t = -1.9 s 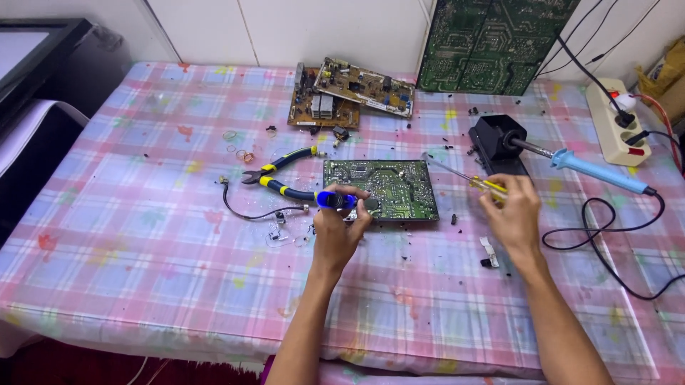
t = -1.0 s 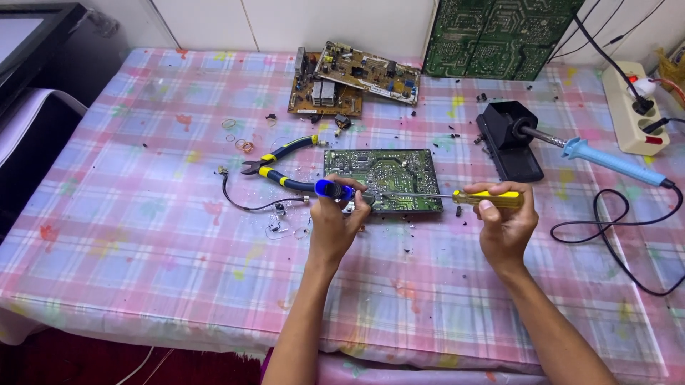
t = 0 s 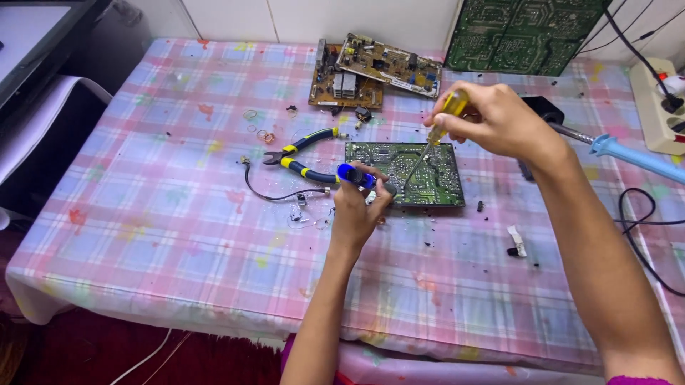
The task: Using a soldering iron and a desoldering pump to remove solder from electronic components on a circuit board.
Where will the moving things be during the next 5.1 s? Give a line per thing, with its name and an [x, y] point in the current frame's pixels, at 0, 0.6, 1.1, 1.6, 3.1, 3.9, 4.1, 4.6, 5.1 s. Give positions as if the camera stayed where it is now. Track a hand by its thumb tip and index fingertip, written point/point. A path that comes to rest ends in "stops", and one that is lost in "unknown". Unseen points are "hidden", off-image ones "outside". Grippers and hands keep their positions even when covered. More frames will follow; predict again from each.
yellow-handled screwdriver: [432, 141] [423, 156] [436, 146] [443, 161] [442, 185] [440, 177] [443, 182] [438, 178] [504, 155]
right hand: [437, 120]/[435, 111] [421, 144]/[424, 137] [436, 118]/[445, 119] [453, 155]/[452, 160] [451, 196]/[460, 201] [444, 176]/[439, 177] [454, 179]/[449, 185] [444, 179]/[449, 187] [490, 162]/[479, 156]

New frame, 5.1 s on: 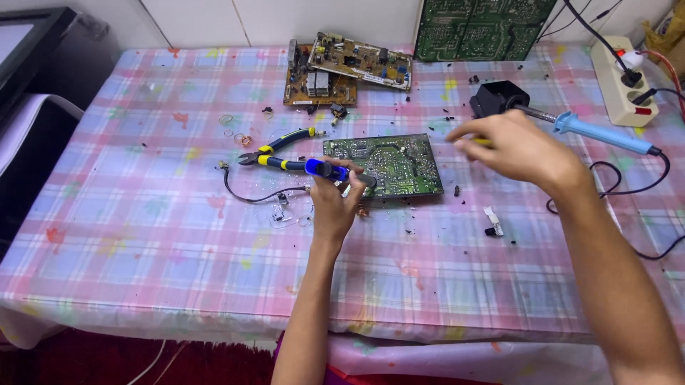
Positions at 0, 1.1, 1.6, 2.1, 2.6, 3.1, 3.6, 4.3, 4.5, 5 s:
yellow-handled screwdriver: [471, 140] [451, 153] stops
light blue soldering iron: [569, 123] [570, 118] [502, 149] [457, 163] [447, 159] [447, 161] [434, 143] [390, 116] [381, 116] [449, 149]
right hand: [457, 147]/[448, 143] [595, 112]/[592, 115] [536, 132]/[529, 150] [482, 147]/[476, 158] [472, 140]/[470, 152] [471, 140]/[469, 154] [446, 124]/[451, 131] [382, 112]/[398, 115] [374, 112]/[384, 109] [458, 129]/[464, 153]

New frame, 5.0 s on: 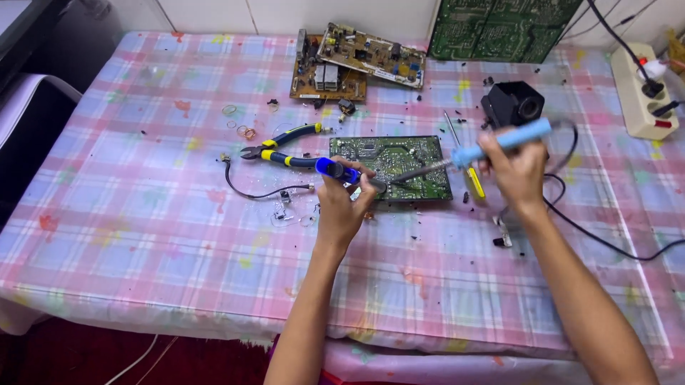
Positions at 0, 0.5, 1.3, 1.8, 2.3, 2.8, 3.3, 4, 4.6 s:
light blue soldering iron: [467, 155] [442, 154] [474, 183] [467, 201] [444, 230] [442, 233] [462, 208] [444, 229] [437, 233]
right hand: [476, 134]/[481, 160] [442, 141]/[458, 147] [492, 170]/[488, 173] [482, 198]/[479, 198] [450, 248]/[449, 241] [448, 250]/[445, 245] [482, 207]/[478, 207] [452, 251]/[455, 244] [441, 253]/[445, 251]

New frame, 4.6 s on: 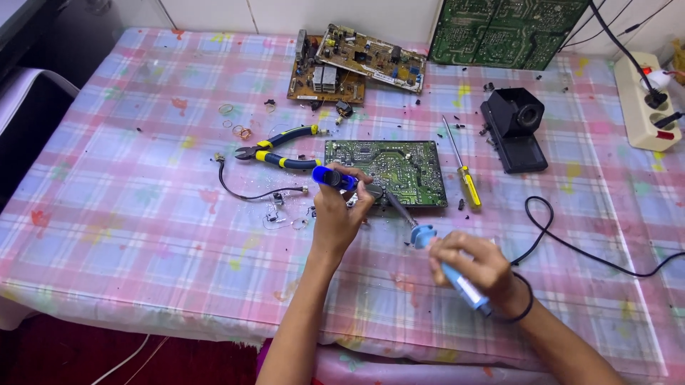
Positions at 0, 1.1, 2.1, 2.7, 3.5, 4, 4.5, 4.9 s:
blue and silver desoldering pump: [344, 181] [341, 181] [355, 191] [353, 191] [360, 189] [341, 185] [354, 186] [358, 188]
light blue soldering iron: [427, 240] [465, 205] [491, 197] [488, 196] [484, 187] [480, 181] stops
left hand: [366, 183]/[351, 171] [363, 182]/[349, 169] [376, 196]/[363, 181] [374, 190]/[361, 181] [380, 191]/[368, 178] [359, 182]/[348, 174] [374, 187]/[363, 175] [378, 188]/[367, 177]
right hand: [431, 261]/[435, 259] [489, 195]/[481, 203] [519, 186]/[516, 198] [512, 181]/[506, 192] [504, 169]/[500, 181] [498, 159]/[491, 171] [500, 162]/[492, 174] [511, 158]/[498, 171]

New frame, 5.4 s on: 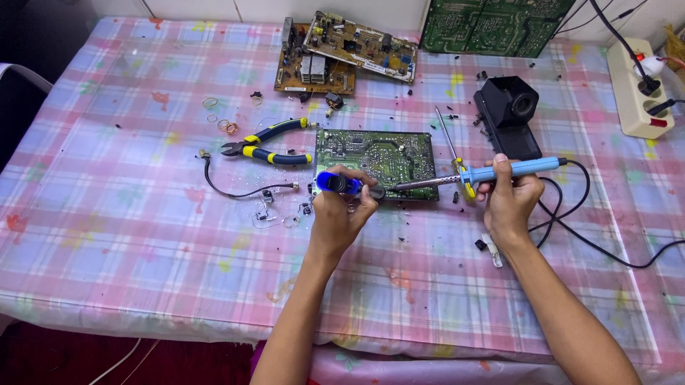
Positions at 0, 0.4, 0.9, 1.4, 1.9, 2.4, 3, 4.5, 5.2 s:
blue and silver desoldering pump: [348, 186] [340, 184] [346, 187] [351, 188] [353, 187] [353, 187] [333, 177] [304, 202] [337, 180]
light blue soldering iron: [473, 175] [474, 174] [474, 174] [483, 177] [478, 175] [477, 174] [479, 175] [562, 155] [590, 137]
left hand: [369, 186]/[356, 174] [358, 184]/[352, 174] [367, 183]/[353, 176] [371, 189]/[359, 178] [372, 188]/[359, 177] [373, 188]/[360, 176] [344, 174]/[323, 158] [293, 191]/[315, 190] [339, 176]/[340, 161]
right hand: [497, 152]/[486, 164] [492, 152]/[485, 164] [493, 155]/[484, 167] [508, 154]/[497, 167] [500, 154]/[490, 168] [498, 154]/[488, 166] [504, 154]/[494, 167] [606, 145]/[580, 153] [629, 139]/[616, 144]

